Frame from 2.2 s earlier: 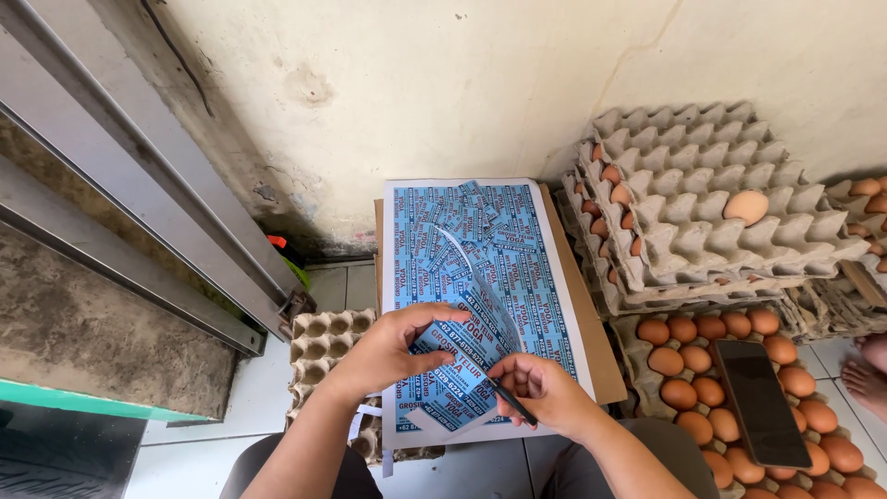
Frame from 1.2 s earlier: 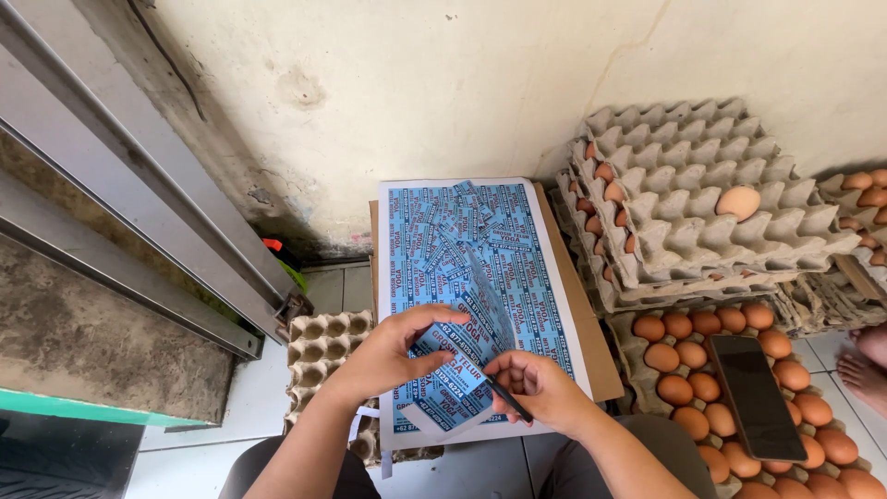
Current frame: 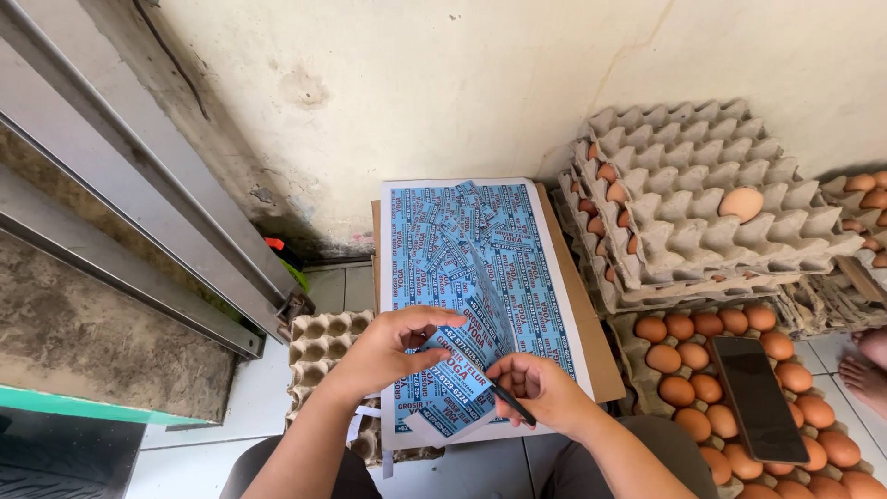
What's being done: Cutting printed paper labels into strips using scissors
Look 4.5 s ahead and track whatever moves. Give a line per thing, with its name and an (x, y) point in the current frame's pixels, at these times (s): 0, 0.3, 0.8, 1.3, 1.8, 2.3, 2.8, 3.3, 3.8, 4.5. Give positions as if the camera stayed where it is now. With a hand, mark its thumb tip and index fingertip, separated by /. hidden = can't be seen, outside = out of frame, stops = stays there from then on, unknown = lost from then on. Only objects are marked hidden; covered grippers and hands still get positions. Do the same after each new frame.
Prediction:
black-handled scissors: (498, 390) (498, 390) (497, 391) (497, 391) (498, 392) (494, 391) (501, 361) (567, 260) (533, 261) (538, 255)
partly cut blue label sheet: (464, 345) (466, 347) (468, 349) (468, 349) (469, 351) (472, 349) (464, 342) (427, 314) (433, 314) (450, 281)
small cut blue label: hidden hidden hidden hidden hidden hidden hidden (523, 257) (502, 262) hidden
left hand: (446, 360)/(461, 323) (450, 362)/(466, 327) (451, 366)/(470, 330) (452, 367)/(470, 329) (456, 369)/(475, 332) (455, 373)/(475, 331) (453, 361)/(460, 309) (407, 320)/(400, 308) (395, 306)/(369, 282) (405, 306)/(398, 258)
right hand: (496, 403)/(490, 380) (494, 403)/(489, 379) (492, 406)/(488, 379) (493, 403)/(489, 378) (488, 408)/(487, 382) (488, 407)/(485, 381) (490, 386)/(495, 343) (548, 276)/(561, 252) (522, 267)/(530, 249) (521, 261)/(516, 247)

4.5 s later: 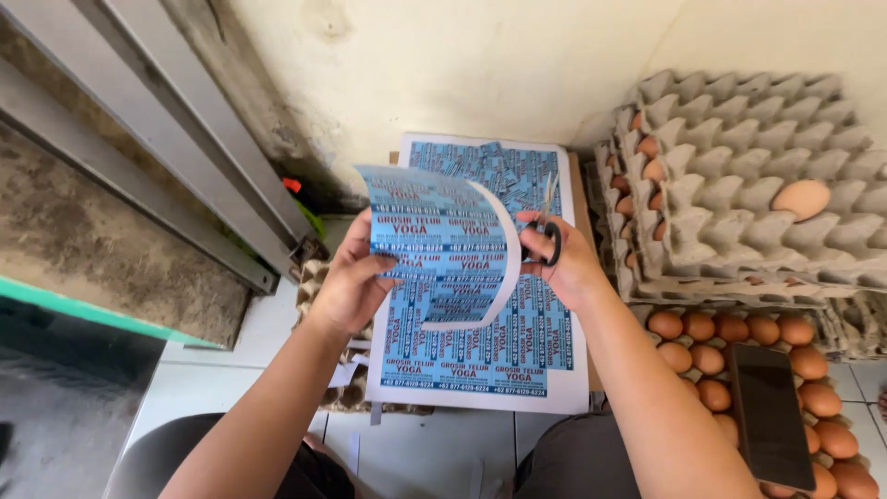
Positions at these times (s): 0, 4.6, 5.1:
black-handled scissors: (543, 226) (575, 266) (582, 260)
partly cut blue label sheet: (443, 243) (498, 266) (493, 256)
right hand: (523, 230)/(521, 215) (551, 287)/(554, 258) (550, 285)/(557, 255)

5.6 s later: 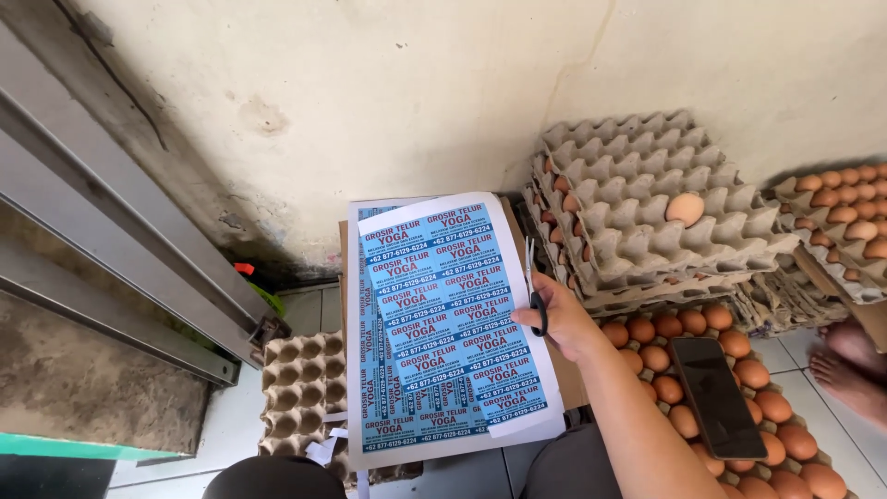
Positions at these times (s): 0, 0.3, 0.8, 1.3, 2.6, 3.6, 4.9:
black-handled scissors: (535, 292) (529, 293) (529, 298) (549, 289) (459, 399) stops
partly cut blue label sheet: (450, 308) (443, 311) (440, 311) (414, 283) stops
left hand: (127, 484)/(136, 453) (315, 390)/(298, 350) (423, 373)/(426, 333) (404, 358)/(404, 310) (403, 360)/(400, 313) (405, 360)/(403, 315) (409, 364)/(409, 318)
right hand: (510, 324)/(515, 296) (511, 323)/(504, 289) (508, 324)/(502, 290) (521, 307)/(546, 283) (440, 409)/(455, 399) (437, 409)/(458, 398) (438, 407)/(456, 387)

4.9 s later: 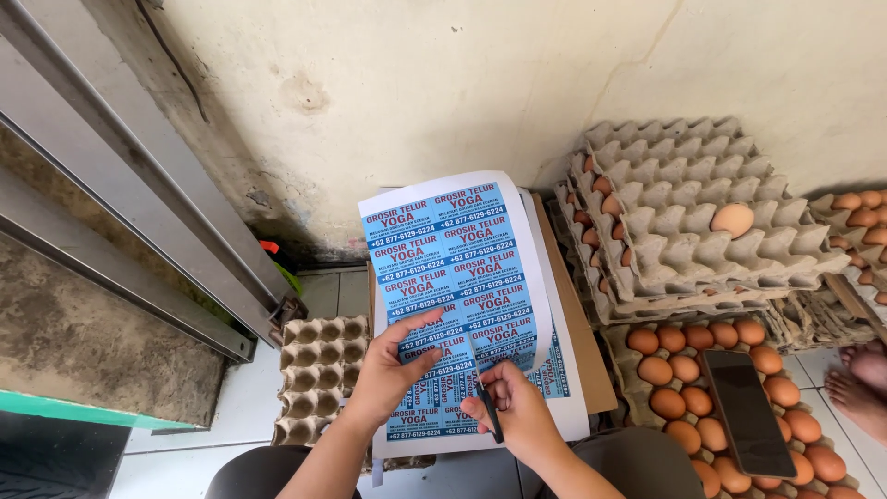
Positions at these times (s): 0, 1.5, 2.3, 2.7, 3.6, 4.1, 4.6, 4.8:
black-handled scissors: (484, 396) (478, 382) stops
partly cut blue label sheet: (450, 277) (442, 268) (468, 309) (460, 299) (446, 287) stops
left hand: (439, 360)/(442, 313) (431, 352)/(430, 306) (436, 354)/(420, 291) (431, 344)/(416, 287) (425, 334)/(405, 277) stops
right hand: (464, 405)/(481, 386) (487, 404)/(474, 362) (487, 389)/(480, 363) (483, 391)/(478, 364) stops

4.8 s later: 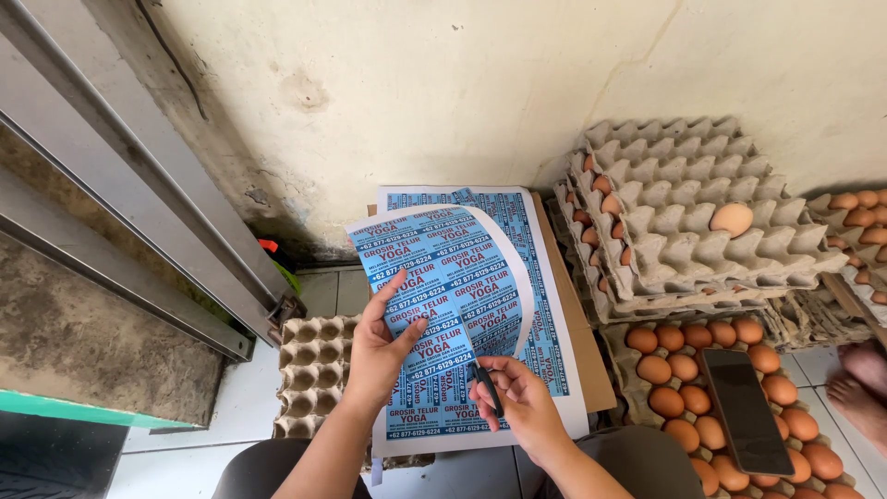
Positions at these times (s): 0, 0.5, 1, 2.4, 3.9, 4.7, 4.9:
black-handled scissors: (481, 374) (481, 375) (480, 382) (609, 328) (541, 358) (477, 395) (475, 393)
partly cut blue label sheet: (443, 280) (441, 282) (437, 282) (506, 349) (463, 342) (458, 330) (458, 329)
left hand: (426, 327)/(404, 271) (426, 328)/(404, 272) (422, 324)/(398, 268) (448, 359)/(441, 299) (440, 341)/(441, 294) (430, 328)/(424, 285) (429, 327)/(422, 282)
right hand: (481, 388)/(477, 365) (480, 385)/(477, 367) (479, 396)/(469, 370) (577, 323)/(595, 311) (527, 373)/(547, 332) (481, 406)/(474, 385) (479, 402)/(472, 390)

